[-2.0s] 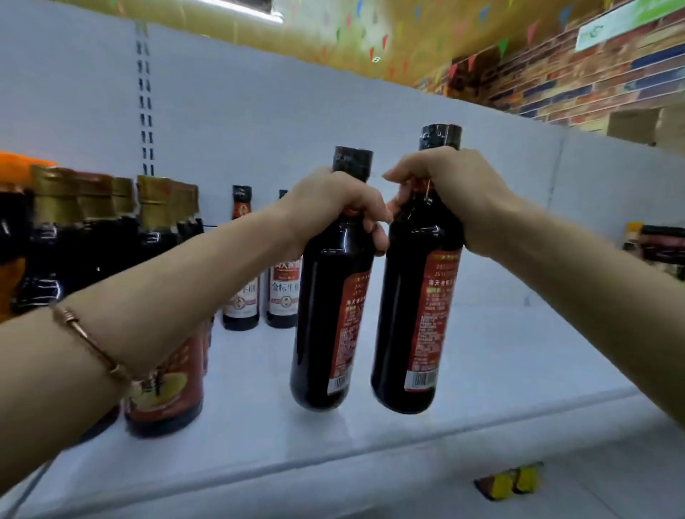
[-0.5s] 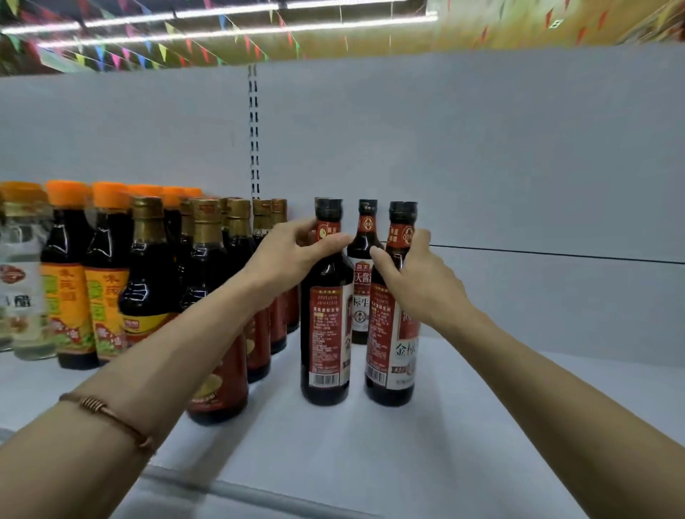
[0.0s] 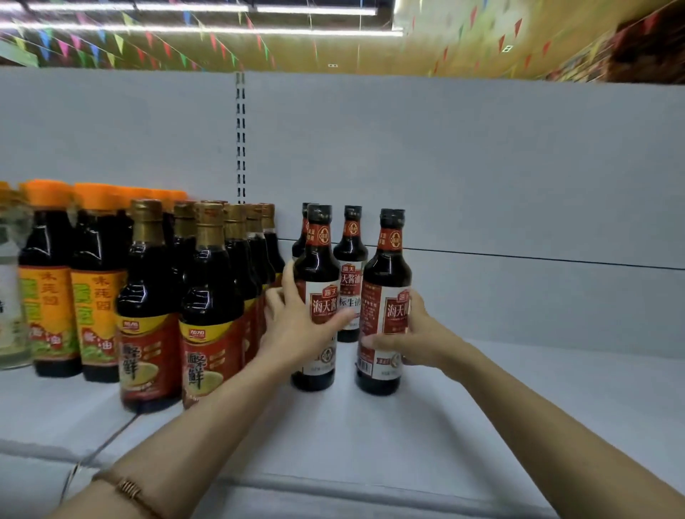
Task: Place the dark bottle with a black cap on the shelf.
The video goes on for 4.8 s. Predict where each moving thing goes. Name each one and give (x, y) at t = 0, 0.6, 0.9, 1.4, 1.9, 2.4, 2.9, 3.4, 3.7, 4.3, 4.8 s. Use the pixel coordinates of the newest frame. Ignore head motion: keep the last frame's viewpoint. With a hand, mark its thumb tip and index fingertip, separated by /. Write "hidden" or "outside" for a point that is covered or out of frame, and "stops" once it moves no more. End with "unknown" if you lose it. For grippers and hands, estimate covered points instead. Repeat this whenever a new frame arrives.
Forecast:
dark soy sauce bottle with black cap: (316, 302) (308, 288) (307, 286) (310, 283) (310, 282) (308, 282) (308, 282) hidden hidden hidden hidden
dark soy sauce bottle with black cap: (384, 306) (364, 294) (357, 289) (353, 286) (353, 286) (354, 285) (354, 285) hidden hidden hidden hidden
left hand: (350, 307)/(291, 255) (326, 325)/(288, 299) (324, 324)/(287, 299) (325, 319)/(289, 293) (322, 323)/(287, 307) (324, 343)/(318, 332) outside unknown
right hand: (364, 344)/(394, 291) (348, 341)/(373, 306) (339, 332)/(366, 301) (334, 331)/(363, 300) (333, 331)/(363, 297) (340, 332)/(344, 296) outside unknown

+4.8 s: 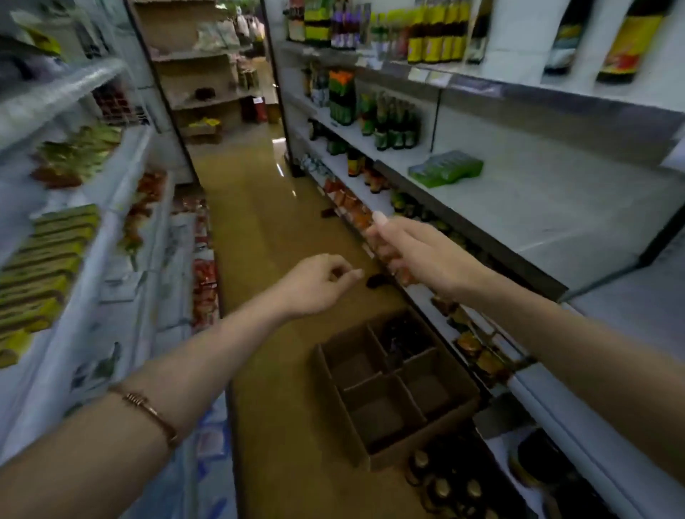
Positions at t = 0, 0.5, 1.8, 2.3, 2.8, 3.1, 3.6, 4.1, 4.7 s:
dark soy sauce bottle with black cap: hidden hidden (396, 318) (393, 328) (392, 338) (390, 336) (399, 306) (411, 259) (426, 180)
dark soy sauce bottle with black cap: hidden hidden (407, 333) (410, 349) (403, 353) (406, 354) (413, 319) (428, 275) (445, 195)
left hand: (365, 270)/(360, 281) (370, 189)/(368, 197) (398, 321)/(405, 317) (396, 331)/(400, 326) (395, 344)/(398, 338) (395, 340)/(400, 336) (413, 305)/(406, 307) (422, 258)/(422, 259) (447, 175)/(443, 172)
right hand: (371, 209)/(361, 235) (365, 159)/(364, 165) (403, 325)/(412, 327) (407, 344)/(417, 342) (400, 346)/(406, 344) (403, 348)/(408, 349) (416, 311)/(416, 312) (431, 266)/(429, 266) (458, 167)/(465, 176)

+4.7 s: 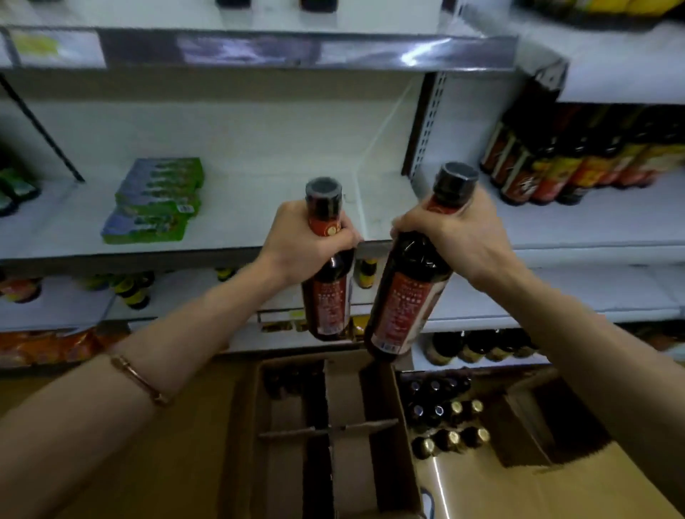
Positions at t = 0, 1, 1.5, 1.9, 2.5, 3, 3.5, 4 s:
dark soy sauce bottle with black cap: (326, 268) outside outside outside outside outside outside outside
dark soy sauce bottle with black cap: (415, 273) outside hidden hidden hidden outside outside outside
left hand: (355, 236)/(353, 238) outside unknown

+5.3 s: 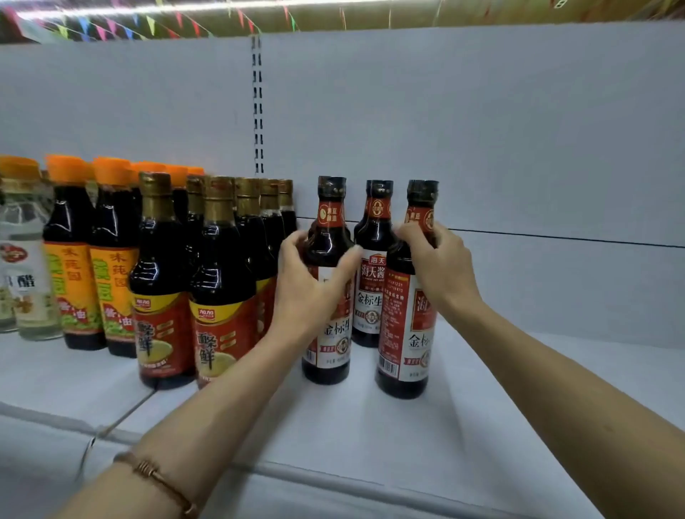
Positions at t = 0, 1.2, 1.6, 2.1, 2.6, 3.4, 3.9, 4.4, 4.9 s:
dark soy sauce bottle with black cap: (327, 287) (307, 277) (306, 272) (311, 272) (314, 275) (307, 352) hidden hidden hidden
dark soy sauce bottle with black cap: (410, 297) (373, 289) (373, 281) (373, 280) (371, 281) (380, 357) hidden hidden hidden
left hand: (358, 253)/(317, 234) (337, 317)/(300, 277) (334, 316)/(301, 280) (342, 315)/(304, 277) (343, 316)/(289, 272) outside unknown
right hand: (396, 219)/(397, 246) (348, 335)/(373, 303) (349, 326)/(378, 298) (350, 325)/(382, 297) (342, 315)/(379, 301) outside unknown

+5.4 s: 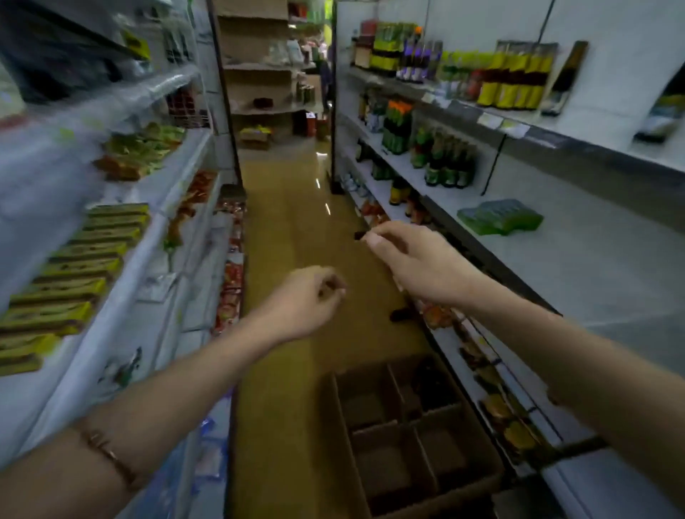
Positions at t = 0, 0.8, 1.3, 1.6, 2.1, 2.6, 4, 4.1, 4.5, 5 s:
dark soy sauce bottle with black cap: hidden hidden (438, 326) (438, 326) (432, 362) (424, 376) (438, 335) (443, 323) (456, 270) (449, 222)
dark soy sauce bottle with black cap: hidden hidden (443, 336) (443, 336) (439, 367) (438, 385) (450, 354) (454, 343) (463, 285) (422, 225)
left hand: (348, 288)/(349, 290) (443, 245)/(444, 249) (447, 286)/(450, 291) (440, 320)/(446, 325) (425, 362)/(440, 359) (424, 381)/(434, 378) (451, 343)/(449, 341) (456, 331)/(454, 328) (470, 271)/(466, 279) (453, 219)/(454, 219)
right hand: (366, 230)/(360, 237) (462, 214)/(463, 222) (464, 272)/(468, 280) (448, 320)/(454, 327) (435, 362)/(449, 364) (433, 378)/(441, 382) (458, 345)/(460, 351) (466, 337)/(468, 339) (487, 277)/(480, 281) (472, 202)/(461, 205)

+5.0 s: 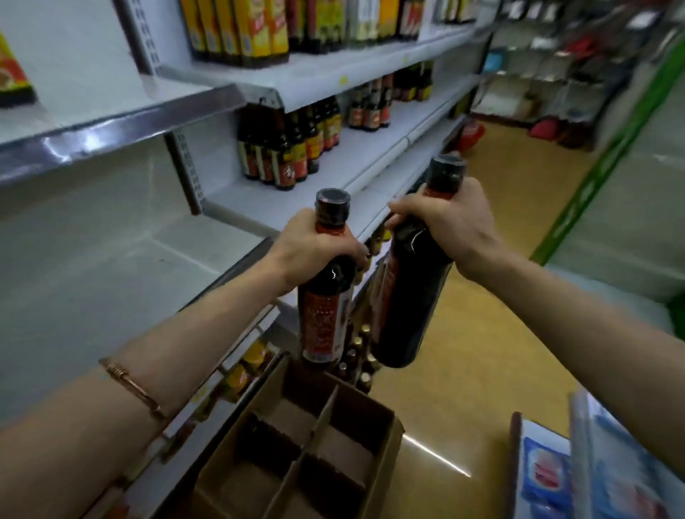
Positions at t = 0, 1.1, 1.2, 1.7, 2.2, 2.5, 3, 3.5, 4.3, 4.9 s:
dark soy sauce bottle with black cap: (326, 287) (557, 172) (545, 151) (519, 97) (508, 64) (496, 48) (477, 15) outside outside outside
dark soy sauce bottle with black cap: (415, 273) (653, 163) (630, 137) (580, 84) (547, 48) (525, 40) (493, 15) outside outside outside
left hand: (367, 253)/(360, 257) (599, 137)/(595, 141) (584, 119)/(582, 120) (548, 72)/(543, 75) (520, 47)/(519, 48) (505, 31)/(504, 33) outside outside outside outside
right hand: (389, 202)/(395, 215) (642, 97)/(641, 108) (621, 80)/(619, 89) (578, 36)/(574, 51) (538, 19)/(539, 26) (517, 10)/(515, 19) outside outside outside outside

